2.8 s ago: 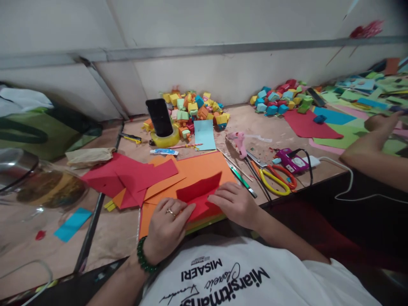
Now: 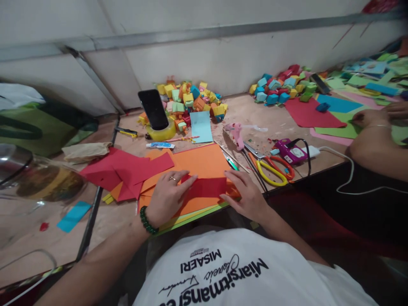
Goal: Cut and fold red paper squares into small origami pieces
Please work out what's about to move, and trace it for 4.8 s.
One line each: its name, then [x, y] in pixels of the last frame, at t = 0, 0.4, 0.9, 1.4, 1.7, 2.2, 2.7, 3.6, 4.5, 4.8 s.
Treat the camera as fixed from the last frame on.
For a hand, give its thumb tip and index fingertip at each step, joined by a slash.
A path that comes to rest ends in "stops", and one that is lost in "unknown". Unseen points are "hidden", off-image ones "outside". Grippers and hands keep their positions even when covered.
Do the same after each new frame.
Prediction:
red origami paper square: [204, 188] [204, 191] [198, 191] [195, 183] [196, 181] [195, 181] [194, 180] [195, 182] stops
left hand: [185, 186]/[196, 177] [181, 190]/[189, 193] [179, 203]/[189, 197] [178, 188]/[179, 186] [179, 191]/[184, 177] [197, 210]/[198, 188] [195, 208]/[196, 191] [178, 210]/[180, 197] [185, 184]/[176, 163] [186, 184]/[184, 167]
right hand: [223, 192]/[221, 173] [211, 212]/[206, 191] [211, 206]/[206, 194] [214, 184]/[212, 173] [214, 180]/[213, 173] [209, 189]/[201, 190] [204, 195]/[197, 193] [226, 188]/[219, 189] [231, 190]/[219, 189] [232, 190]/[219, 188]

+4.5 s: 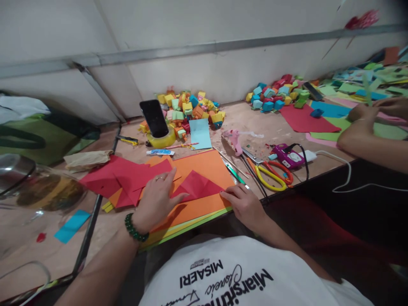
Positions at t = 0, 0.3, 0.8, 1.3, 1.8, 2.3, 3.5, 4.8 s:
red origami paper square: [196, 187] [198, 188] [204, 194] [198, 195] [194, 184] [196, 184] [191, 179] [197, 183]
left hand: [185, 190]/[177, 170] [186, 191]/[184, 174] [191, 204]/[200, 197] [173, 213]/[186, 200] [178, 185]/[176, 188] [194, 204]/[196, 189] [173, 177]/[176, 176] [180, 192]/[190, 187]
right hand: [232, 196]/[220, 195] [232, 196]/[220, 194] [218, 193]/[211, 194] [222, 199]/[210, 197] [211, 183]/[212, 168] [211, 183]/[205, 173] [226, 190]/[216, 186] [212, 190]/[203, 193]

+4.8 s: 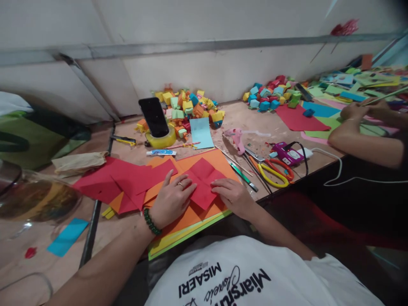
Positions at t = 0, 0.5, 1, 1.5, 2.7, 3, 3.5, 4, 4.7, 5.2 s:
red origami paper square: [203, 183] [204, 185] [202, 182] [203, 182] [207, 186] [208, 183] [207, 186] [207, 186] [210, 178] [204, 186]
left hand: [187, 192]/[196, 187] [187, 196]/[198, 191] [188, 196]/[198, 193] [186, 194]/[196, 193] [185, 198]/[197, 184] [189, 186]/[186, 166] [195, 200]/[205, 196] [196, 190]/[192, 181] [191, 189]/[197, 194] [172, 200]/[192, 190]
right hand: [220, 189]/[211, 192] [220, 195]/[209, 194] [219, 193]/[207, 193] [216, 191]/[207, 192] [229, 196]/[222, 194] [223, 184]/[225, 168] [219, 199]/[212, 197] [236, 195]/[227, 197] [227, 193]/[219, 193] [225, 190]/[218, 194]

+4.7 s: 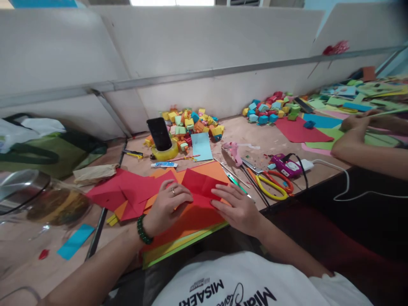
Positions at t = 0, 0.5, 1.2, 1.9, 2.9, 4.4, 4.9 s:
red origami paper square: [204, 189] [200, 197] [191, 205] [190, 204] [199, 199] [197, 196] [197, 196]
left hand: [186, 199]/[192, 204] [170, 210]/[189, 200] [178, 220]/[187, 217] [179, 222]/[193, 215] [194, 221]/[201, 213] [192, 231]/[195, 218] [192, 231]/[195, 218]
right hand: [220, 204]/[211, 203] [220, 201]/[213, 205] [212, 205]/[203, 197] [204, 215]/[198, 213] [208, 210]/[202, 210] [208, 204]/[213, 206] [208, 203]/[212, 206]

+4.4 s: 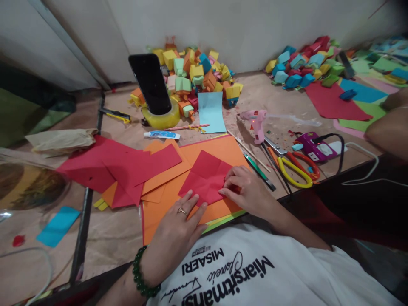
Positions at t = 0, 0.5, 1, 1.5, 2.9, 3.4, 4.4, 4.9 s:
red origami paper square: [207, 179] [207, 180] [210, 180] [211, 179] [211, 180] [212, 182] [218, 176] [216, 175]
left hand: [204, 221]/[206, 205] [203, 220]/[205, 204] [218, 233]/[213, 208] [217, 227]/[213, 205] [215, 232]/[210, 207] [206, 221]/[208, 214] [216, 220]/[212, 203] [211, 219]/[214, 201]
right hand: [220, 188]/[226, 192] [220, 188]/[226, 191] [217, 199]/[214, 203] [232, 200]/[223, 201] [226, 192]/[231, 158] [247, 181]/[233, 179] [227, 192]/[226, 194] [221, 187]/[227, 188]

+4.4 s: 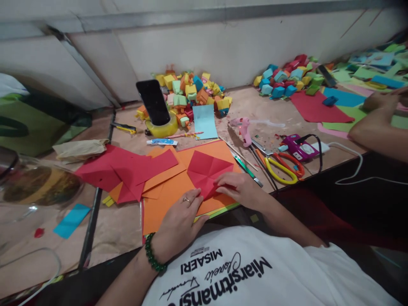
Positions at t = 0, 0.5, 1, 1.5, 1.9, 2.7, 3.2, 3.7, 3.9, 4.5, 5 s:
red origami paper square: [209, 174] [207, 174] [207, 173] [207, 174] [208, 174] [210, 174] [209, 174] [208, 175] [206, 178] [202, 183] [200, 183]
left hand: [207, 213]/[205, 198] [202, 212]/[205, 197] [202, 212]/[206, 198] [202, 211]/[205, 198] [202, 212]/[205, 198] [202, 212]/[205, 199] [201, 203]/[205, 198] [196, 200]/[201, 203] [184, 196]/[193, 199] [200, 214]/[201, 199] [202, 222]/[201, 208]
right hand: [216, 188]/[217, 189] [213, 184]/[218, 186] [213, 183]/[218, 184] [213, 181]/[218, 185] [217, 181]/[218, 183] [234, 181]/[229, 166] [224, 193]/[214, 190] [226, 188]/[212, 187] [225, 187]/[217, 192] [218, 201]/[208, 203] [207, 189]/[211, 188]

